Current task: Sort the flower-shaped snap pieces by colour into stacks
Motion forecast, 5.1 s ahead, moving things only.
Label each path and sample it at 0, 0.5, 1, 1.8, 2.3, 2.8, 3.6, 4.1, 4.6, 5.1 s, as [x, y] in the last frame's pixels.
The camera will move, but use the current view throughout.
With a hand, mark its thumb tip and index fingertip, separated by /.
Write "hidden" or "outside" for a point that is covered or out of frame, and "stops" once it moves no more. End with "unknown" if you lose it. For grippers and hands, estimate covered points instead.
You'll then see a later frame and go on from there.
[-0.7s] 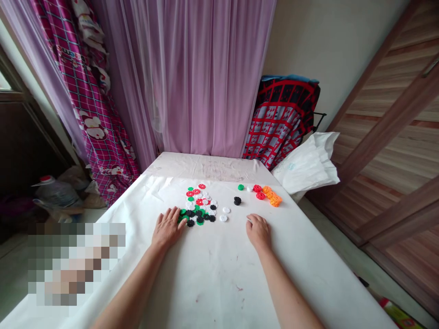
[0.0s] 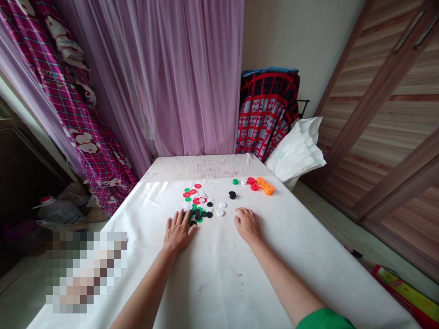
white flower snap piece: [212, 211] [212, 211] [212, 211] [212, 211] [212, 211] [212, 211] [212, 211] [213, 210] [228, 207] [225, 206]
left hand: [194, 224]/[189, 211] [202, 224]/[198, 212] [193, 226]/[189, 214] [194, 227]/[191, 215] [194, 228]/[193, 214] [194, 228]/[192, 215] [195, 228]/[193, 215] [195, 228]/[194, 216] [195, 228]/[194, 215] [210, 232]/[210, 216]
right hand: [237, 216]/[234, 211] [230, 217]/[227, 209] [225, 213]/[223, 207] [223, 214]/[223, 206] [224, 207]/[225, 200] [224, 208]/[223, 200] [216, 211]/[215, 206] [215, 210]/[213, 205] [230, 207]/[231, 201] [228, 207]/[225, 206]

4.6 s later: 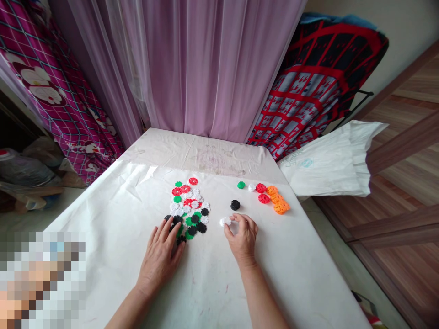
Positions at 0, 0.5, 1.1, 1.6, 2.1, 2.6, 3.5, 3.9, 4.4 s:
pile of mixed-colour flower snap pieces: [189, 208] [189, 208] [189, 208] [189, 208] [189, 208] [187, 208] [190, 220] [186, 226] [187, 227]
white flower snap piece: [204, 219] [204, 219] [205, 217] [229, 216] [227, 219] stops
left hand: [180, 242]/[181, 223] [198, 251]/[202, 228] [178, 223]/[178, 210] [180, 224]/[179, 210] [180, 223]/[179, 210] [186, 199]/[182, 186] [200, 226]/[206, 207] [199, 210]/[201, 192] [208, 227]/[214, 209]
right hand: [230, 222]/[233, 215] [227, 224]/[224, 221] [205, 219]/[204, 218] [231, 214]/[229, 214] unknown

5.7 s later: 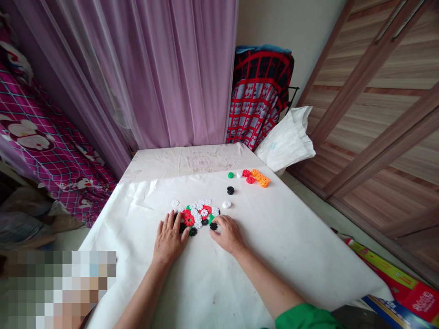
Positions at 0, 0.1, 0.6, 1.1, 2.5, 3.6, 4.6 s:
black flower snap piece: [213, 226] [213, 227] [227, 212] [230, 188] stops
left hand: [187, 228]/[179, 213] [186, 228]/[178, 214] [181, 227]/[174, 216] [179, 232]/[174, 219] [180, 231]/[175, 218] [189, 238]/[178, 225] [182, 221]/[177, 208]
right hand: [214, 229]/[212, 224] [213, 229]/[212, 225] [227, 214]/[228, 208] [231, 189]/[233, 182] [228, 192]/[229, 186] [243, 215]/[239, 212] [241, 218]/[235, 217]

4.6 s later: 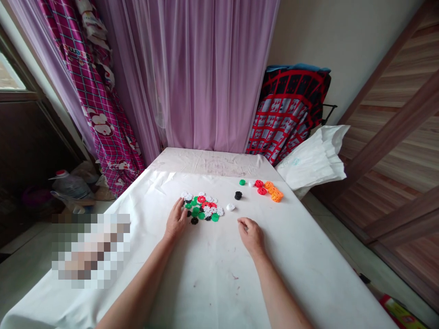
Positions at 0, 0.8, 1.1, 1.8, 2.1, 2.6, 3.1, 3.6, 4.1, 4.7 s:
green flower snap piece: hidden [216, 215] [219, 216] [242, 179] [241, 180] [241, 180] [241, 180] [241, 180] hidden hidden
green flower snap piece: [215, 218] [215, 218] [215, 218] [215, 218] [215, 218] [215, 218] [215, 219] [246, 180] [242, 181] [242, 181]
left hand: [186, 209]/[185, 198] [177, 196]/[176, 190] [174, 196]/[173, 190] [177, 195]/[175, 191] [177, 195]/[175, 191] [178, 197]/[176, 192] [178, 198]/[178, 194] [179, 198]/[177, 194] [179, 198]/[177, 195] [182, 202]/[185, 196]
right hand: [242, 223]/[237, 221] [215, 216]/[214, 211] [222, 220]/[222, 217] [244, 182]/[245, 179] [246, 182]/[245, 180] [233, 205]/[229, 206] [219, 221]/[217, 218] [246, 182]/[247, 179] [247, 181]/[247, 181] [219, 219]/[215, 222]

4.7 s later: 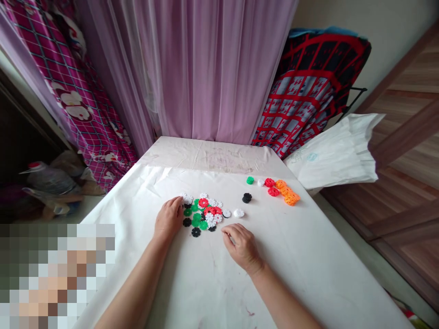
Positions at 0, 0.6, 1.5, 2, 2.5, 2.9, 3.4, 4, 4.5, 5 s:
white flower snap piece: [226, 213] [226, 213] [228, 213] [250, 203] [242, 212] [240, 211] [239, 212] hidden hidden hidden
white flower snap piece: hidden hidden hidden [227, 213] [227, 213] [227, 213] [227, 213] [228, 212] [244, 205] [240, 212]
right hand: [227, 232]/[222, 235] [185, 251]/[168, 241] [228, 215]/[225, 212] [247, 206]/[246, 202] [244, 215]/[240, 206] [241, 215]/[237, 207] [240, 215]/[235, 208] [226, 216]/[224, 210] [244, 210]/[241, 201] [243, 214]/[238, 206]

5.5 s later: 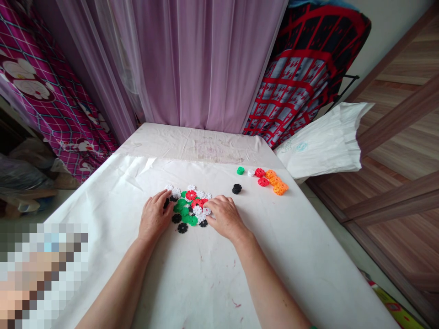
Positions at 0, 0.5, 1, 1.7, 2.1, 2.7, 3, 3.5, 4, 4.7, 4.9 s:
white flower snap piece: [206, 211] [207, 209] [206, 210] [220, 196] [239, 205] [238, 207] [237, 210] [233, 211] [234, 211] [229, 204] [228, 203]
left hand: [171, 201]/[173, 192] [174, 201]/[171, 191] [188, 196]/[178, 184] [193, 196]/[184, 184] [197, 195]/[190, 185] [189, 199]/[187, 190] stops
right hand: [208, 214]/[203, 210] [210, 211]/[205, 203] [206, 213]/[204, 207] [223, 198]/[219, 195] [241, 204]/[237, 203] [239, 209]/[237, 206] [237, 213]/[237, 207] [234, 215]/[235, 209] [238, 214]/[235, 211] [236, 203]/[234, 202] [236, 217]/[233, 219]

